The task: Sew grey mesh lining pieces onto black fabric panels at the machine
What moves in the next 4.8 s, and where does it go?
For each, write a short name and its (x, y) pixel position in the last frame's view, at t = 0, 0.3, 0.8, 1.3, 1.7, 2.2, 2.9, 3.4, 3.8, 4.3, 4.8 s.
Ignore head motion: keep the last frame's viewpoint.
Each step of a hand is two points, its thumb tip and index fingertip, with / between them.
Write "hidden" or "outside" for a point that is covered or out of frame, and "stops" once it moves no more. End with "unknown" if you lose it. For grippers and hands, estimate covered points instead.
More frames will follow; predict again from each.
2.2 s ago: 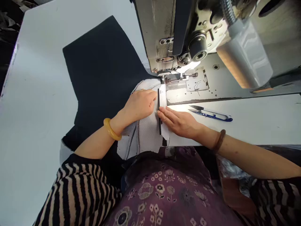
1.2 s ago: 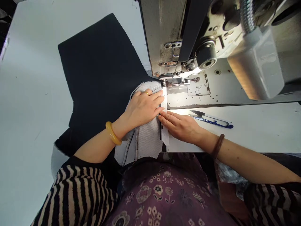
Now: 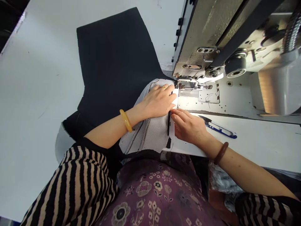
black fabric panel with grey lining: (120, 87) (120, 84) (125, 90) (129, 90) (130, 84) (120, 81) (122, 75) (128, 76) (129, 75) (129, 75) (122, 73)
left hand: (172, 103)/(171, 100) (174, 99)/(172, 97) (165, 117)/(171, 111) (171, 119)/(170, 106) (171, 120)/(171, 107) (173, 117)/(172, 106) (175, 102)/(172, 94) (167, 110)/(169, 108) (166, 110)/(171, 105) (167, 110)/(171, 106) (170, 107)/(170, 105)
right hand: (177, 122)/(171, 119) (177, 119)/(171, 115) (178, 127)/(174, 126) (170, 144)/(165, 141) (172, 144)/(168, 142) (171, 142)/(168, 140) (174, 127)/(171, 127) (173, 125)/(168, 125) (174, 125)/(170, 124) (176, 122)/(171, 124) (174, 120)/(175, 122)

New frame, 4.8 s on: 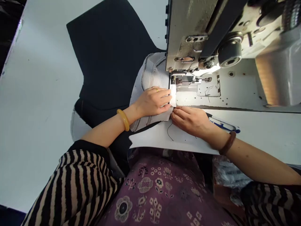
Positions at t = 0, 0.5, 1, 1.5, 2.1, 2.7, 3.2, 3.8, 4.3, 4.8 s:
black fabric panel with grey lining: (115, 72) (115, 69) (120, 69) (121, 68) (124, 76) (121, 71) (116, 67) (119, 68) (116, 64) (114, 63)
left hand: (167, 104)/(168, 101) (167, 96)/(168, 95) (167, 105)/(170, 98) (166, 105)/(170, 98) (165, 105)/(169, 100) (167, 104)/(169, 100) (168, 93)/(169, 92) (160, 106)/(168, 99) (161, 101)/(171, 98) (162, 99)/(168, 100)
right hand: (173, 117)/(174, 119) (174, 110)/(175, 113) (176, 112)/(171, 114) (176, 114)/(168, 112) (176, 116)/(166, 112) (174, 114)/(170, 114) (176, 105)/(171, 99) (178, 106)/(172, 104) (176, 106)/(175, 101) (177, 103)/(174, 96)

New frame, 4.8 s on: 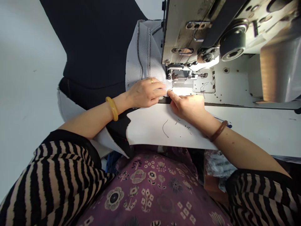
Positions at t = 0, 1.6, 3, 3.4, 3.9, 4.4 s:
black fabric panel with grey lining: (104, 53) (105, 44) (104, 42) (103, 43) (102, 44) (97, 56)
left hand: (158, 95)/(165, 95) (158, 81)/(165, 84) (157, 83)/(164, 86) (157, 83)/(164, 85) (158, 81)/(164, 84) (160, 83)/(166, 83)
right hand: (174, 99)/(170, 91) (174, 98)/(170, 89) (193, 72)/(185, 92) (198, 70)/(183, 92) (187, 79)/(184, 95) (170, 108)/(177, 112)

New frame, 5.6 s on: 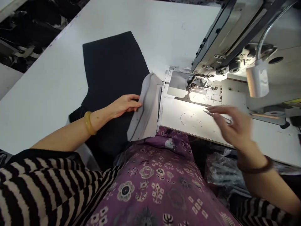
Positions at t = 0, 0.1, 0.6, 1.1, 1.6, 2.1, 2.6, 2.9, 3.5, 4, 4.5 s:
black fabric panel with grey lining: (118, 91) (119, 92) (140, 90) (153, 86) (155, 85) (155, 84) (155, 85) (152, 84) (150, 89) (149, 87) (144, 95)
left hand: (143, 105)/(142, 102) (160, 114)/(159, 112) (180, 125)/(187, 113) (184, 121)/(189, 110) (182, 120)/(190, 112) (182, 119)/(190, 111) (185, 122)/(190, 110) (187, 121)/(191, 109) (185, 119)/(192, 107) (179, 110)/(183, 104) (175, 110)/(176, 109)

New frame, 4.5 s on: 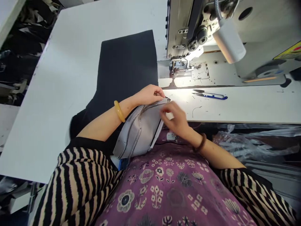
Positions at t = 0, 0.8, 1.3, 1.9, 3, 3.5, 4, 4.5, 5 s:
black fabric panel with grey lining: (126, 94) (131, 89) (132, 87) (133, 85) (131, 87) (135, 81) (140, 79) (143, 79) (141, 77)
left hand: (162, 100)/(164, 99) (171, 95)/(163, 96) (171, 96)/(165, 97) (168, 98)/(165, 97) (167, 100)/(166, 98) (170, 91)/(167, 91) (173, 87)/(169, 87) (172, 91)/(169, 88) (171, 90)/(170, 88)
right hand: (158, 114)/(158, 114) (166, 102)/(168, 101) (168, 95)/(171, 99) (167, 96)/(171, 97) (170, 97)/(169, 97) (169, 89)/(172, 88) (171, 86)/(173, 85) (174, 87)/(173, 85) (275, 91)/(273, 96)

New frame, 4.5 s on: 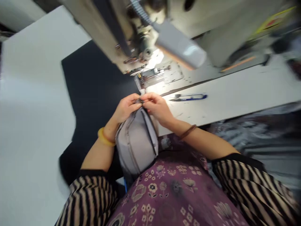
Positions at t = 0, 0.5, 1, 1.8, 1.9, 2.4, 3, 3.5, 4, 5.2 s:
black fabric panel with grey lining: (103, 107) (100, 106) (100, 111) (100, 109) (100, 109) (98, 108) (98, 107) (97, 106) (96, 108) (108, 122)
thin metal pick: hidden hidden (214, 100) (147, 103) (147, 103) (148, 103) (150, 102) (151, 99) (153, 103) (173, 97)
left hand: (144, 107)/(141, 103) (143, 106)/(142, 103) (143, 105)/(142, 101) (144, 105)/(142, 101) (144, 104)/(142, 102) (144, 104)/(142, 102) (146, 104)/(142, 102) (147, 103)/(144, 102) (147, 102)/(141, 103) (176, 137)/(178, 119)
right hand: (144, 103)/(143, 100) (255, 72)/(254, 78) (219, 98)/(214, 98) (153, 110)/(146, 104) (152, 109)/(146, 104) (153, 110)/(146, 104) (154, 109)/(148, 105) (155, 106)/(150, 99) (159, 109)/(153, 105) (172, 110)/(173, 104)

